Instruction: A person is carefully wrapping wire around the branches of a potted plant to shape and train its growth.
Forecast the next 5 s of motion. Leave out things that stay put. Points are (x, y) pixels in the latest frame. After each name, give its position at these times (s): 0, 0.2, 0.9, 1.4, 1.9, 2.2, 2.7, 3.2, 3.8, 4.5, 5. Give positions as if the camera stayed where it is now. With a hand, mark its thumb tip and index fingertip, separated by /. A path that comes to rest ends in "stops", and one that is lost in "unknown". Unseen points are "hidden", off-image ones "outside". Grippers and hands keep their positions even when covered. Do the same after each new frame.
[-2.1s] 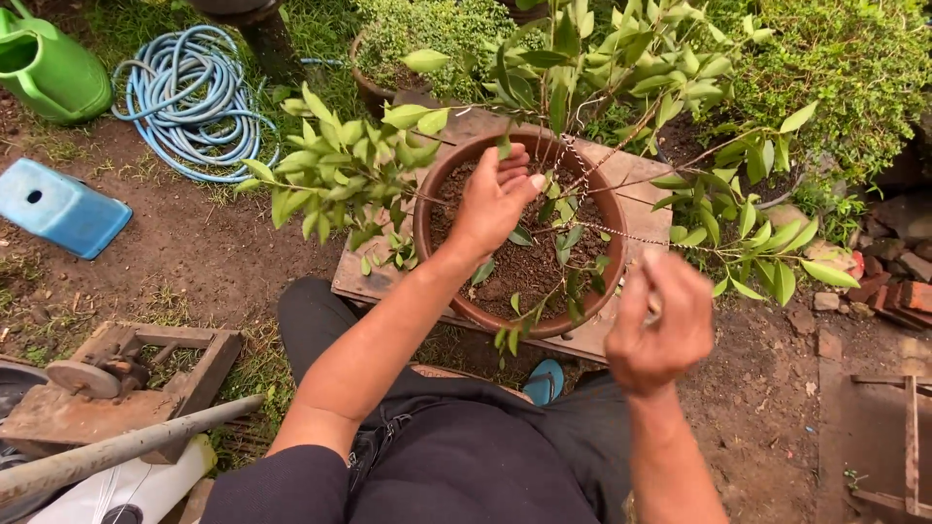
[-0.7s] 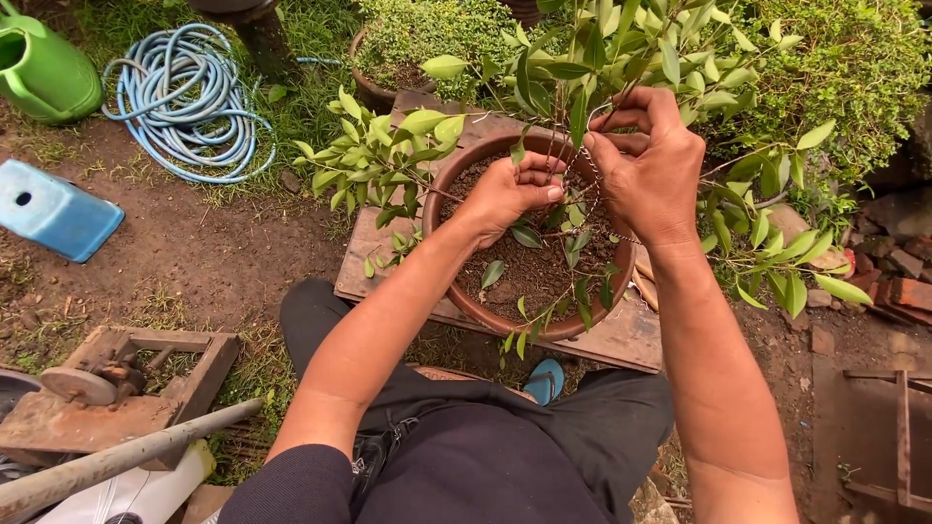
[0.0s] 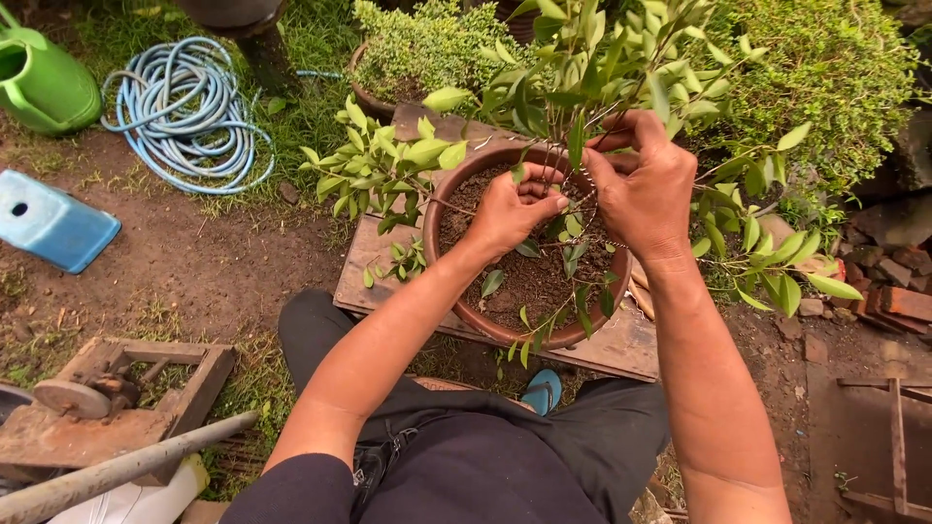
thin metal training wire: (594, 125) (595, 134) (594, 136) (598, 133) (605, 128) (609, 130) (613, 148) (613, 151) (596, 133) (598, 133) (619, 150)
left hand: (565, 201)/(559, 172) (567, 204)/(561, 176) (561, 202)/(555, 177) (575, 169)/(567, 141) (584, 165)/(576, 142) (586, 167)/(579, 152) (589, 160)/(576, 155) (603, 164)/(597, 157) (592, 166)/(594, 159) (593, 166)/(594, 163) (590, 164)/(585, 166)
right hand: (587, 150)/(605, 121) (584, 150)/(602, 126) (587, 150)/(607, 119) (609, 151)/(611, 119) (612, 133)/(611, 108) (639, 124)/(621, 111) (664, 147)/(658, 156) (648, 181)/(644, 187) (599, 131)/(616, 137) (606, 105)/(649, 118) (677, 133)/(646, 158)

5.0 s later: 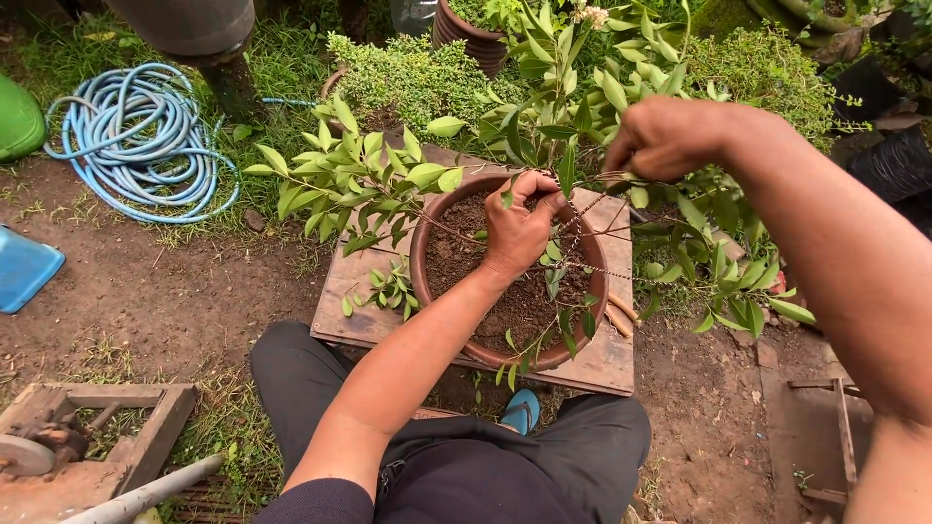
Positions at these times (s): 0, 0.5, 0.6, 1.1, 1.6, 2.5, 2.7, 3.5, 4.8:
thin metal training wire: (588, 178) (591, 173) (591, 175) (576, 187) (561, 163) (594, 171) (596, 176) (574, 171) (581, 171)
left hand: (563, 191)/(558, 193) (562, 188)/(558, 192) (559, 187)/(557, 191) (561, 187)/(556, 198) (569, 190)/(560, 195) (562, 189)/(557, 188) (565, 187)/(567, 184) (560, 182)/(565, 203) (546, 175)/(546, 193)
right hand: (640, 163)/(612, 185) (652, 178)/(627, 196) (637, 179)/(631, 202) (597, 200)/(590, 198) (559, 137)/(581, 145) (657, 174)/(633, 192) (658, 169)/(642, 186) (593, 172)/(588, 175) (651, 185)/(632, 193)

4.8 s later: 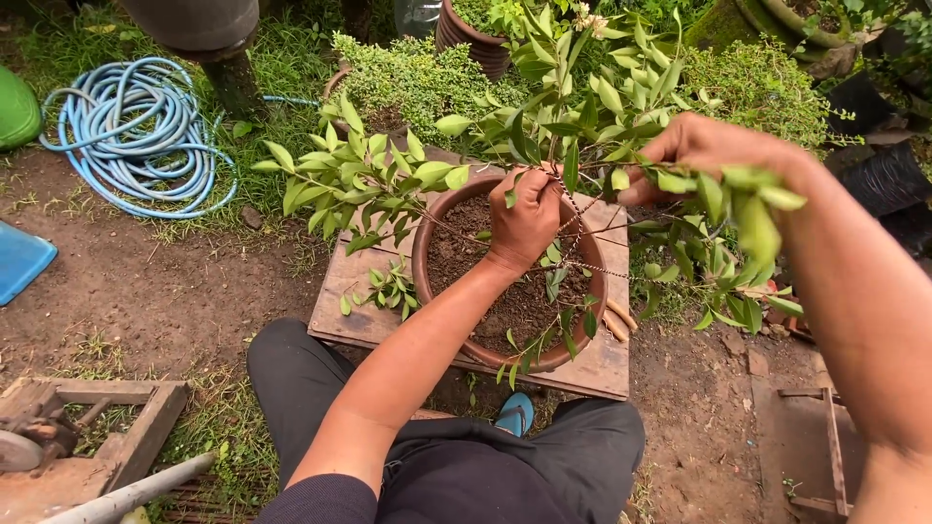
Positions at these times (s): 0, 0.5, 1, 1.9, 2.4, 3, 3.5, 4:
thin metal training wire: (585, 175) (570, 177) (578, 154) (582, 177) (592, 177) (594, 175) (587, 164) (575, 157)
left hand: (551, 179)/(550, 196) (558, 183)/(568, 195) (572, 189)/(573, 186) (582, 183)/(582, 177) (590, 182)/(596, 178) (587, 186)/(589, 175) (590, 187)/(591, 174) (567, 193)/(584, 182)
right hand: (654, 190)/(636, 198) (589, 188)/(587, 186) (586, 132)/(582, 134) (613, 193)/(616, 178) (610, 178)/(607, 175) (627, 176)/(647, 157) (630, 149)/(607, 145) (602, 147)/(583, 148)

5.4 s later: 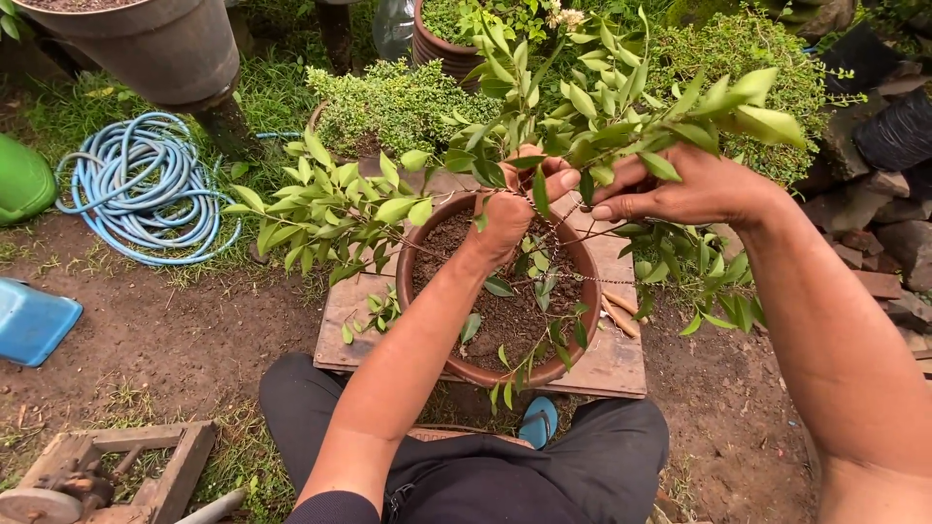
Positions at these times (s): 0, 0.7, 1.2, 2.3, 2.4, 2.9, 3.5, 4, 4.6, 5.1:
thin metal training wire: (580, 207) (577, 198) (575, 195) (564, 177) (560, 171) (560, 157) (572, 170) (563, 192) (564, 184) (562, 176)
left hand: (570, 180)/(567, 172) (558, 160)/(549, 119) (549, 151)/(535, 118) (558, 171)/(555, 150) (529, 144)/(542, 133) (565, 178)/(554, 156) (569, 194)/(562, 177) (552, 187)/(544, 159) (557, 182)/(548, 165) (563, 179)/(550, 163)
right hand: (603, 216)/(596, 205) (603, 207)/(586, 194) (600, 209)/(586, 195) (583, 189)/(568, 178) (573, 179)/(569, 168) (570, 139)/(563, 138) (593, 146)/(580, 162) (596, 185)/(577, 203) (577, 204)/(570, 191) (589, 185)/(578, 185)

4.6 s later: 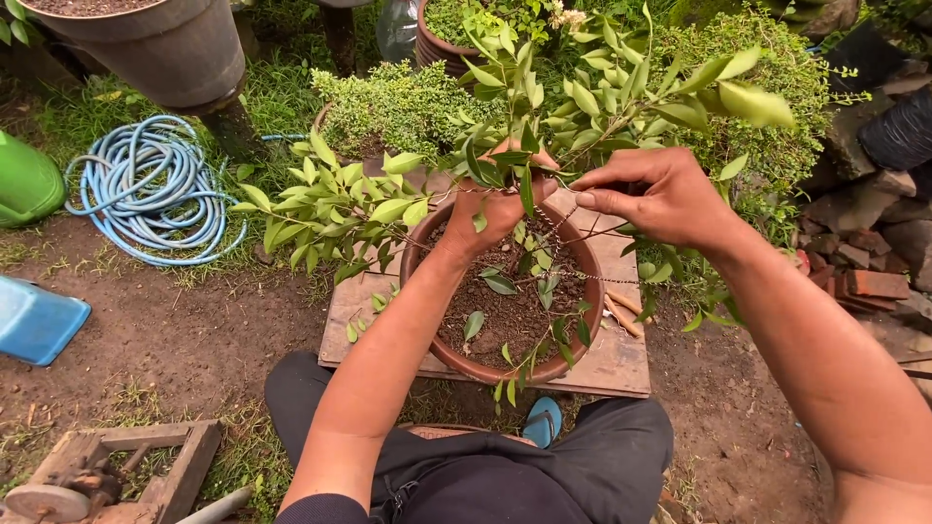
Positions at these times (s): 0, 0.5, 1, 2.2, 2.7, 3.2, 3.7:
thin metal training wire: (565, 183) (563, 175) (552, 156) (570, 185) (578, 156) (578, 165) (582, 174)
left hand: (557, 181)/(549, 165) (564, 178)/(551, 163) (564, 182)/(552, 144) (557, 185)/(540, 145) (560, 181)/(550, 152) (560, 176)/(542, 156) (563, 185)/(556, 166)
right hand: (578, 203)/(571, 190) (589, 184)/(578, 184) (562, 148)/(554, 145) (609, 181)/(595, 205) (602, 147)/(589, 147) (600, 172)/(591, 167) (599, 182)/(595, 168)

